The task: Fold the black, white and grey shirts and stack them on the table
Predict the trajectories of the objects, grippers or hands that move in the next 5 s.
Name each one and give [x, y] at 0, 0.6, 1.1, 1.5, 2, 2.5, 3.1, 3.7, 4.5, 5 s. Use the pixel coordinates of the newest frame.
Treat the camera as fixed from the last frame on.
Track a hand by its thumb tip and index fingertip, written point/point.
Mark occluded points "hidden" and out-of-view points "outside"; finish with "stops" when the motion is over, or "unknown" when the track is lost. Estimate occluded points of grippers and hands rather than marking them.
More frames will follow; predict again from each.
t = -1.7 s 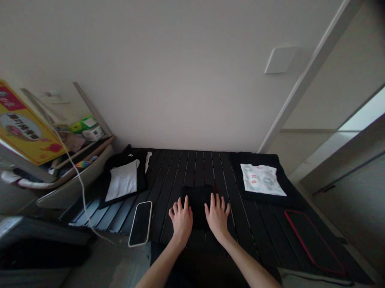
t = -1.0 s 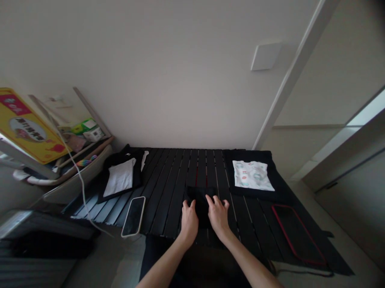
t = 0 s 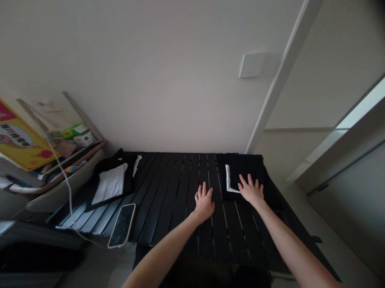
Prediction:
grey short-sleeved shirt: [111, 183] [111, 183] [108, 183] [144, 178] [189, 199] [180, 201] [177, 229] [179, 216] [184, 190] [179, 192]
left hand: [212, 206]/[213, 189] [137, 189]/[135, 185] [122, 185]/[122, 182] [146, 176]/[149, 165] [171, 201]/[174, 190] [165, 193]/[167, 192] [167, 195]/[171, 196] [145, 193]/[154, 195] [173, 185]/[175, 178] [159, 208]/[162, 200]
right hand: [241, 184]/[243, 177] [207, 198]/[209, 188] [207, 199]/[209, 188] [206, 197]/[210, 187] [202, 195]/[204, 184] [191, 210]/[185, 209] [179, 202]/[184, 190] [217, 180]/[217, 178] [199, 182]/[199, 171] [199, 202]/[193, 190]

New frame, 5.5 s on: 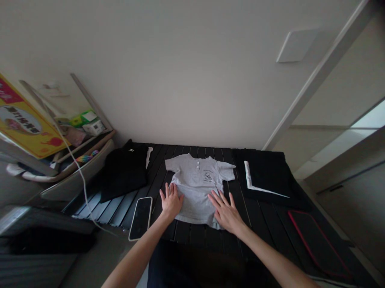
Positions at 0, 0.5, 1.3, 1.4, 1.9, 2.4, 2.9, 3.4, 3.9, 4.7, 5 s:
grey short-sleeved shirt: [197, 189] [199, 194] [198, 195] [199, 195] [207, 195] [208, 195] [208, 213] [203, 216] [198, 220] [196, 214] [196, 215]
left hand: [181, 195]/[176, 185] [178, 212]/[175, 199] [168, 174]/[171, 172] [168, 172]/[171, 168] [200, 173]/[203, 167] [198, 190]/[197, 178] [197, 206]/[197, 192] [186, 200]/[181, 185] [188, 199]/[186, 187] [184, 254]/[191, 228] [172, 243]/[191, 234]
right hand: [220, 211]/[208, 196] [229, 215]/[215, 198] [163, 257]/[163, 225] [164, 257]/[165, 222] [182, 245]/[189, 218] [189, 237]/[189, 217] [224, 189]/[228, 183] [201, 184]/[204, 173] [197, 200]/[194, 185] [204, 247]/[200, 229] [226, 259]/[204, 242]

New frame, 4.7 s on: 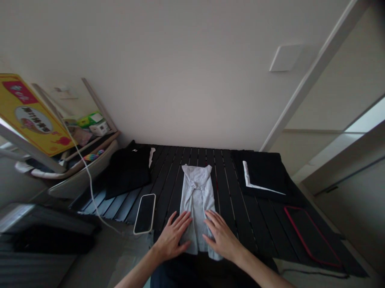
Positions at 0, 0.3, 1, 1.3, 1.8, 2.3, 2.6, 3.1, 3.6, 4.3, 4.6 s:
grey short-sleeved shirt: [198, 208] [198, 209] [195, 212] [191, 206] [192, 205] [210, 198] [247, 181] [268, 171] [266, 173] stops
left hand: [187, 244]/[194, 220] [176, 235]/[194, 226] [182, 202]/[183, 200] [179, 189]/[174, 178] [184, 201]/[181, 191] [203, 197]/[207, 182] [239, 182]/[242, 167] [245, 184]/[242, 165] [176, 182]/[174, 173] [160, 177]/[153, 176] [153, 180]/[146, 180]
right hand: [207, 236]/[202, 221] [226, 248]/[206, 232] [210, 198]/[207, 191] [200, 194]/[200, 180] [199, 204]/[202, 191] [223, 201]/[212, 183] [261, 183]/[251, 167] [258, 177]/[260, 168] [250, 182]/[253, 172] [224, 195]/[227, 184] [226, 198]/[228, 186]

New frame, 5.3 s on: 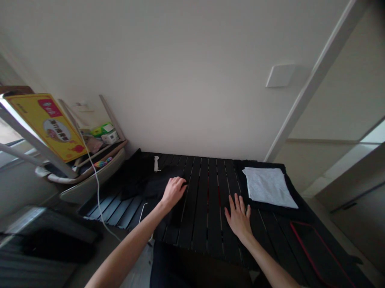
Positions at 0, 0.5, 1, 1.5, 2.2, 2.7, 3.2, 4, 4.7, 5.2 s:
black T-shirt with white neck label: [161, 186] [188, 202] [192, 203] [207, 224] [208, 217] [212, 211] [213, 206] [203, 198] [198, 195] [198, 196]
left hand: [186, 185]/[186, 183] [174, 189]/[169, 181] [196, 206]/[195, 206] [199, 216]/[200, 216] [175, 193]/[171, 184] [159, 182]/[162, 178] [162, 179]/[164, 169] [172, 165]/[174, 163] [185, 182]/[187, 173] [171, 179]/[170, 177]
right hand: [227, 208]/[230, 197] [225, 205]/[226, 199] [222, 202]/[222, 195] [218, 211]/[216, 205] [240, 190]/[237, 188] [239, 180]/[240, 185] [244, 183]/[246, 179] [237, 162]/[236, 163] [215, 179]/[214, 172] [222, 182]/[222, 175]

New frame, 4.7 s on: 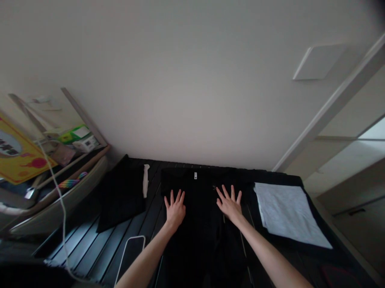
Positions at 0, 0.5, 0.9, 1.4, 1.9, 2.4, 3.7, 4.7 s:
black T-shirt with white neck label: [200, 224] [200, 226] [196, 216] [193, 206] [199, 206] [197, 210] [190, 217] [189, 229]
left hand: [182, 206]/[185, 192] [164, 203]/[164, 197] [189, 187]/[189, 179] [186, 168]/[191, 164] [214, 176]/[214, 168] [190, 182]/[189, 173] [166, 188]/[167, 182] [163, 212]/[164, 199]
right hand: [220, 200]/[219, 189] [230, 205]/[229, 193] [210, 205]/[213, 192] [210, 204]/[213, 191] [210, 202]/[213, 191] [211, 203]/[213, 191] [210, 206]/[212, 193] [215, 216]/[216, 201]

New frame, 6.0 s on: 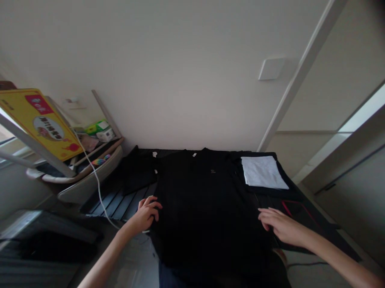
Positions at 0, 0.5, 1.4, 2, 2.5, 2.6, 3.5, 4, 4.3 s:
black T-shirt with white neck label: [205, 208] [197, 201] [199, 197] [204, 195] [203, 193] [203, 193] [206, 195] [209, 198] [214, 199]
left hand: [150, 218]/[159, 220] [167, 183]/[165, 175] [191, 166]/[190, 157] [193, 165]/[193, 158] [197, 154]/[200, 154] [200, 151]/[202, 150] [191, 183]/[193, 176] [181, 217]/[183, 212] [197, 224]/[198, 215]
right hand: [276, 228]/[266, 230] [222, 201]/[220, 191] [217, 200]/[216, 187] [218, 199]/[217, 186] unknown

